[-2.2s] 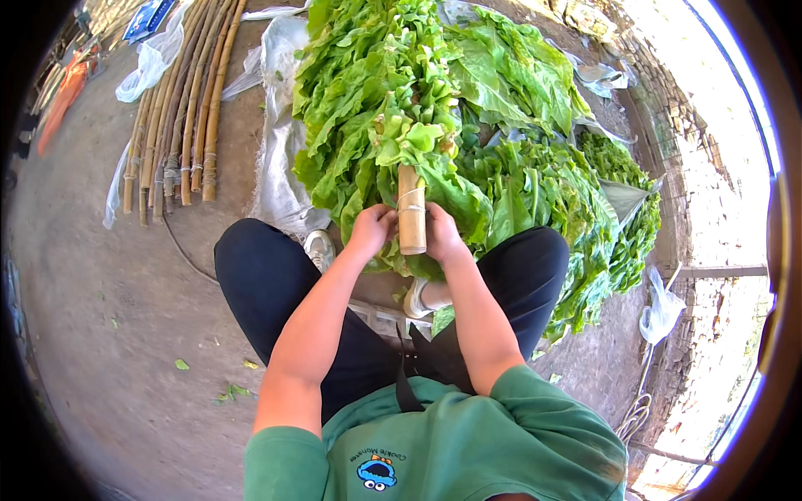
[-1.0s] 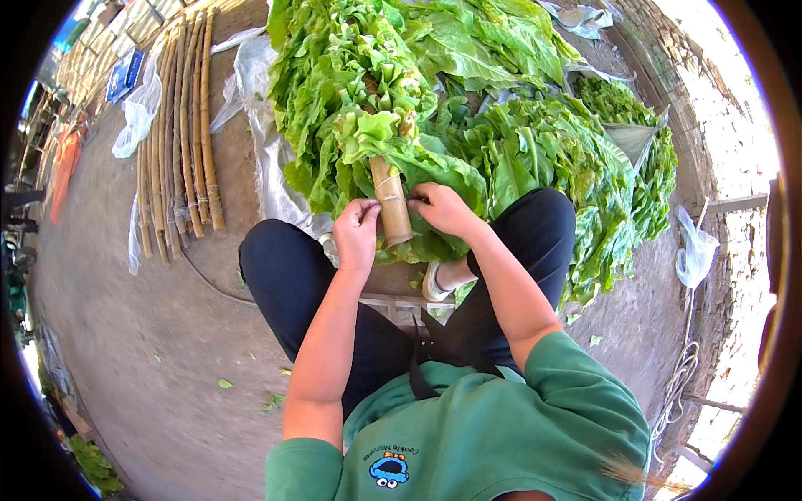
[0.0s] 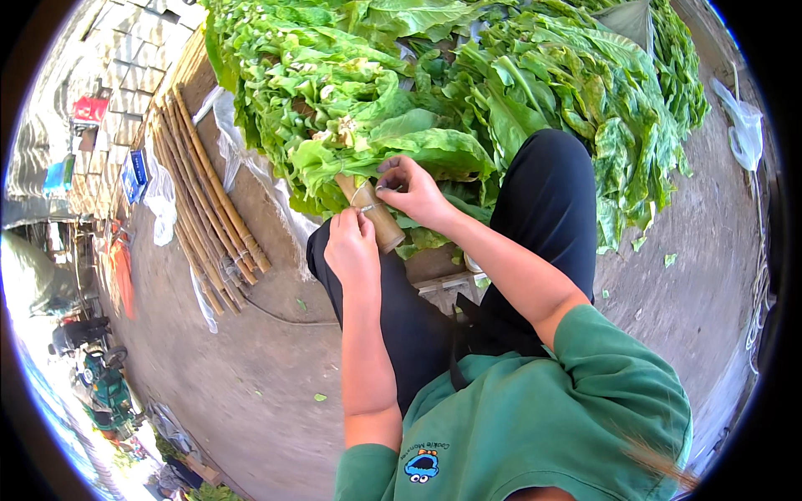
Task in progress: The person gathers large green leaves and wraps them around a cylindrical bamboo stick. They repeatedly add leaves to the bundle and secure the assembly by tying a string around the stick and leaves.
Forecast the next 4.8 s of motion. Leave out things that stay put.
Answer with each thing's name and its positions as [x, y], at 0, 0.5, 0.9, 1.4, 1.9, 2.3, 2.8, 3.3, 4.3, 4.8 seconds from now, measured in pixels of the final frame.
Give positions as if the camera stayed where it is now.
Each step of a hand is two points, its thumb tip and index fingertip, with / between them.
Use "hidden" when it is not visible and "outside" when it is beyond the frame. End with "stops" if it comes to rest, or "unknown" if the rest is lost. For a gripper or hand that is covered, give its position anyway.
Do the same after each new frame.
right hand: [379, 193]/[380, 171] [372, 200]/[379, 182] [378, 217]/[369, 194] [376, 204]/[368, 185] [380, 212]/[370, 186] [379, 215]/[364, 190] [378, 217]/[368, 183] [376, 207]/[366, 182] [377, 207]/[377, 198] [378, 197]/[375, 186]

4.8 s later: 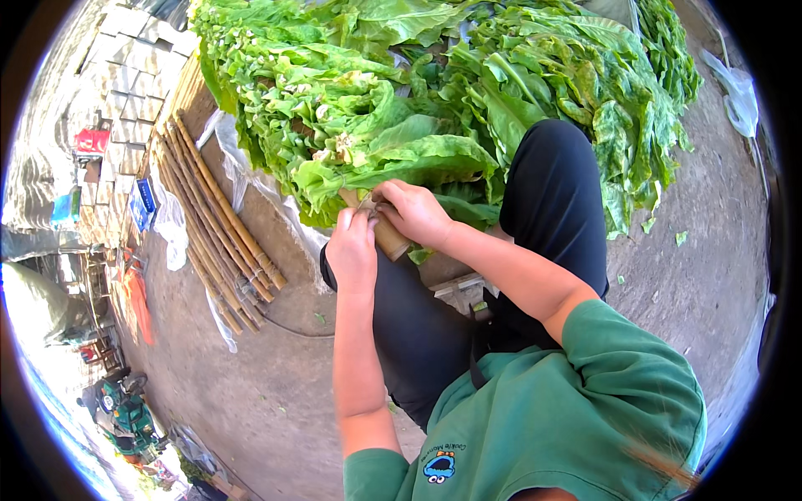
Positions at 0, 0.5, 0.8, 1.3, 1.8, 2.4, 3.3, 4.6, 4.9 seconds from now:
bamboo stick strung with green leaves: [313, 119] [315, 119] [314, 118] [312, 119] [311, 121] [312, 118] [314, 116] [298, 131] [295, 130]
left hand: [371, 220]/[367, 219] [369, 210]/[364, 210] [371, 218]/[363, 214] [380, 215]/[375, 211] [373, 205]/[370, 202] [388, 238]/[370, 226] [363, 203]/[370, 196] [362, 208]/[358, 205] [360, 209]/[357, 205]
right hand: [383, 206]/[379, 195] [387, 218]/[384, 207] [383, 214]/[386, 206] [388, 205]/[390, 202] [387, 205]/[385, 195] [383, 175]/[381, 175] [386, 181]/[385, 179] [375, 195]/[370, 188] [373, 199]/[369, 191]

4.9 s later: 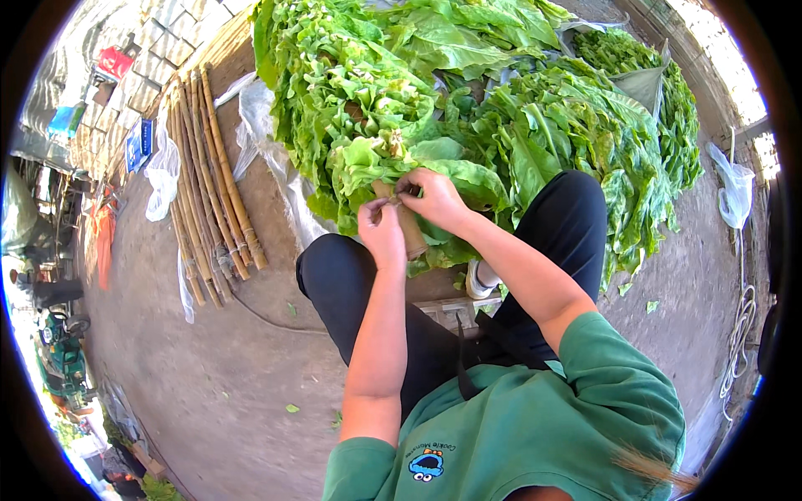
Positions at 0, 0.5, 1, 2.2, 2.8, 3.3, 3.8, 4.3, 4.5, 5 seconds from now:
bamboo stick strung with green leaves: [352, 110] [356, 112] [359, 109] [366, 109] [355, 113] [362, 114] [359, 100] [358, 82] [357, 84] [354, 108]
thin white string: [395, 199] [388, 201] [386, 197] [388, 200] [384, 200] [393, 199] [380, 204] [374, 199] [376, 202] [393, 196]
left hand: [389, 203]/[386, 199] [388, 209]/[380, 207] [388, 207]/[378, 204] [385, 203]/[376, 203] [381, 203]/[376, 203] [391, 204]/[382, 201] [380, 204]/[378, 202] [373, 202]/[370, 203] [378, 209]/[375, 204] [394, 206]/[387, 195]
right hand: [404, 198]/[402, 189] [398, 202]/[399, 194] [398, 206]/[401, 201] [399, 205]/[396, 199] [400, 202]/[397, 194] [403, 195]/[399, 186] [399, 206]/[395, 203] [392, 207]/[397, 201] [390, 213]/[395, 202] [400, 196]/[402, 189]

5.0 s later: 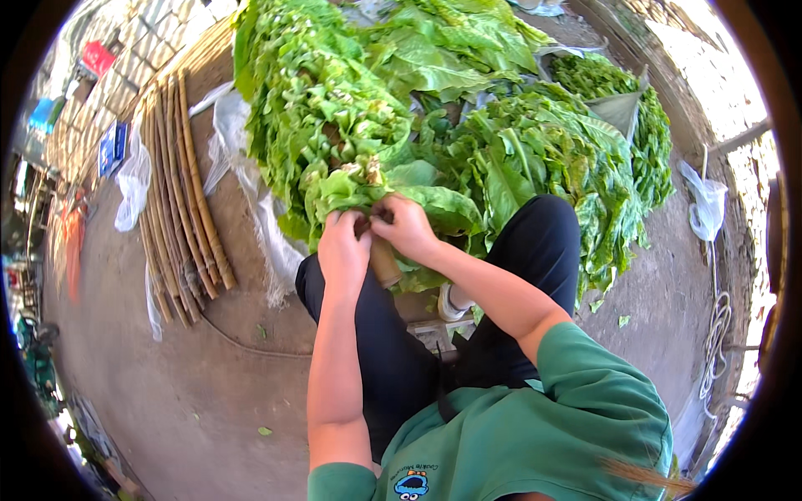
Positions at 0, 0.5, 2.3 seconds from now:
bamboo stick strung with green leaves: [332, 128] [328, 132] [327, 106]
left hand: [368, 231]/[362, 219] [366, 216]/[360, 214] [271, 204]/[262, 195]
right hand: [375, 221]/[377, 213] [398, 230]/[398, 225] [353, 274]/[357, 266]

